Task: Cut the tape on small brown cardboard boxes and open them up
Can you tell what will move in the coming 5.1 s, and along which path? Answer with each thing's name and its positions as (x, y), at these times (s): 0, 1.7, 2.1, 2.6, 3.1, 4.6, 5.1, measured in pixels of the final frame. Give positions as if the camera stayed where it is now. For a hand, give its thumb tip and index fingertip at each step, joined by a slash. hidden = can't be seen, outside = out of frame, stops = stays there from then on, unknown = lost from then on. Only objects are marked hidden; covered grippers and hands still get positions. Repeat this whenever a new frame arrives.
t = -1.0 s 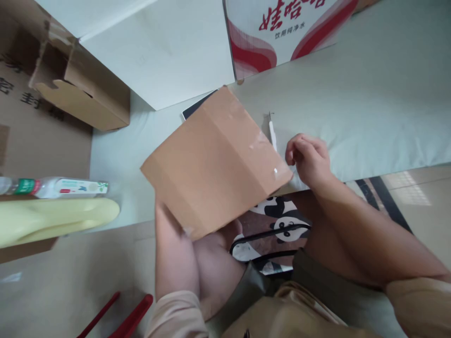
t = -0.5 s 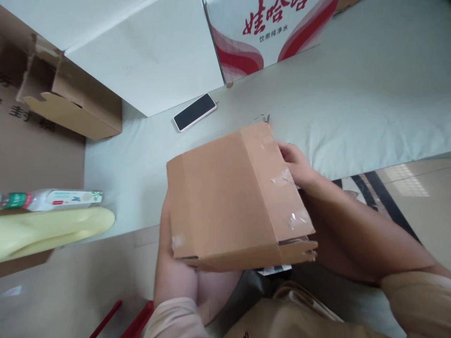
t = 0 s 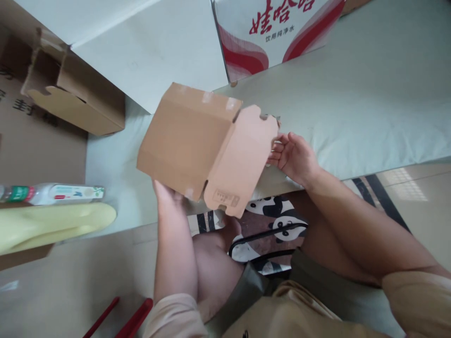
small brown cardboard box: (204, 148) (343, 20) (343, 20) hidden hidden hidden hidden
small brown cardboard box: (78, 94) (78, 94) (78, 94) (78, 94) (102, 127) (248, 166) (205, 181)
left hand: (156, 153)/(175, 155) (160, 150)/(184, 152) (125, 170)/(151, 170) (107, 181)/(119, 183) (113, 191)/(116, 198) (155, 161)/(157, 159) (148, 166)/(150, 160)

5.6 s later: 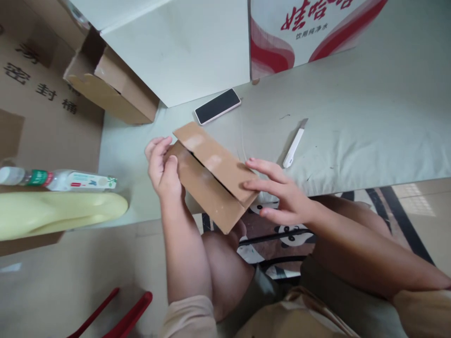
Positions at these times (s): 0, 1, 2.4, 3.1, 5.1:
small brown cardboard box: (211, 177) (209, 129) (229, 144) (233, 139) (246, 137)
white utility knife: (295, 145) (295, 145) (301, 138) (307, 215) hidden
right hand: (257, 215)/(242, 188) (262, 203)/(248, 171) (287, 159)/(291, 143) (294, 224)/(286, 218) unknown

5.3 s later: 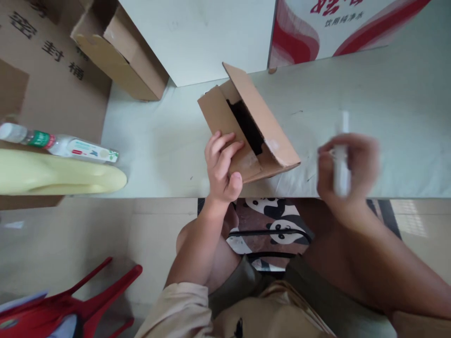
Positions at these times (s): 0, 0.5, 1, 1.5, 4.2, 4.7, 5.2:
small brown cardboard box: (245, 130) (232, 124) (221, 123) (231, 133) (267, 120) (395, 90) outside
white utility knife: (342, 160) (290, 132) (296, 128) stops
left hand: (239, 176)/(243, 144) (193, 148)/(200, 139) (169, 152)/(182, 120) (190, 137)/(191, 130) (216, 146)/(215, 133) (206, 165)/(217, 143) (211, 150)/(209, 130)
right hand: (316, 159)/(311, 147) (287, 159)/(281, 142) (279, 153)/(268, 143) (283, 160)/(267, 157) (336, 123)/(308, 130) unknown

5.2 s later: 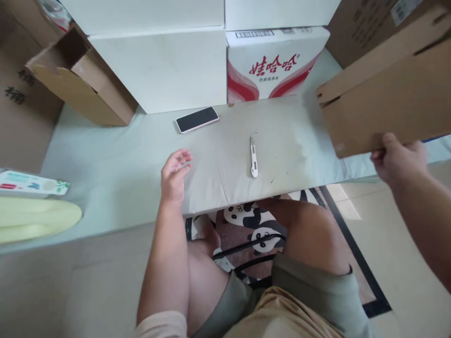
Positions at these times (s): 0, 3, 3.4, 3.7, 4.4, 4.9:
small brown cardboard box: (86, 84) (196, 153) (211, 133) (228, 139) (212, 144) (215, 145)
left hand: (189, 167)/(186, 151) (152, 144)/(160, 141) (191, 154)/(210, 157) (212, 156)/(212, 171) (201, 163)/(209, 147) (197, 166)/(209, 150)
right hand: (379, 135)/(390, 134) (251, 171)/(239, 163) (263, 178)/(252, 151) (256, 172)/(247, 156) (250, 177)/(239, 164) (258, 163)/(252, 154)

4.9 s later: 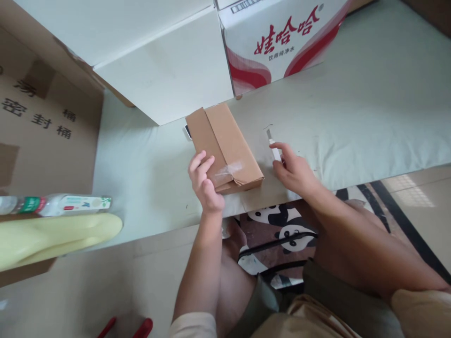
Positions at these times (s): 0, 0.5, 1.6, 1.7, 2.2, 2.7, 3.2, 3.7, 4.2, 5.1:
white utility knife: (274, 148) hidden (285, 227) (277, 220) (279, 227) (287, 228) (311, 235) (296, 154) (282, 142) (282, 142)
left hand: (203, 181)/(215, 159) (235, 185)/(230, 162) (233, 186)/(230, 165) (233, 186)/(230, 165) (233, 185)/(230, 165) (234, 185)/(231, 164) (233, 185)/(227, 164) (216, 178)/(199, 161) (192, 170)/(181, 157) (185, 177)/(192, 172)

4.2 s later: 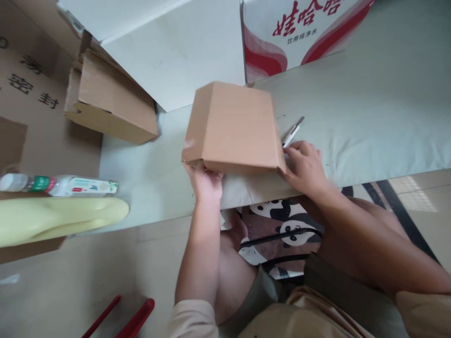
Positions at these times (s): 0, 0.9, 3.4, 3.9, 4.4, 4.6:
small brown cardboard box: (234, 130) (241, 137) hidden hidden (223, 169) (255, 171)
left hand: (200, 157)/(189, 144) (194, 164)/(201, 159) unknown
right hand: (282, 160)/(281, 153) (272, 174)/(275, 157) (316, 146)/(309, 146) unknown

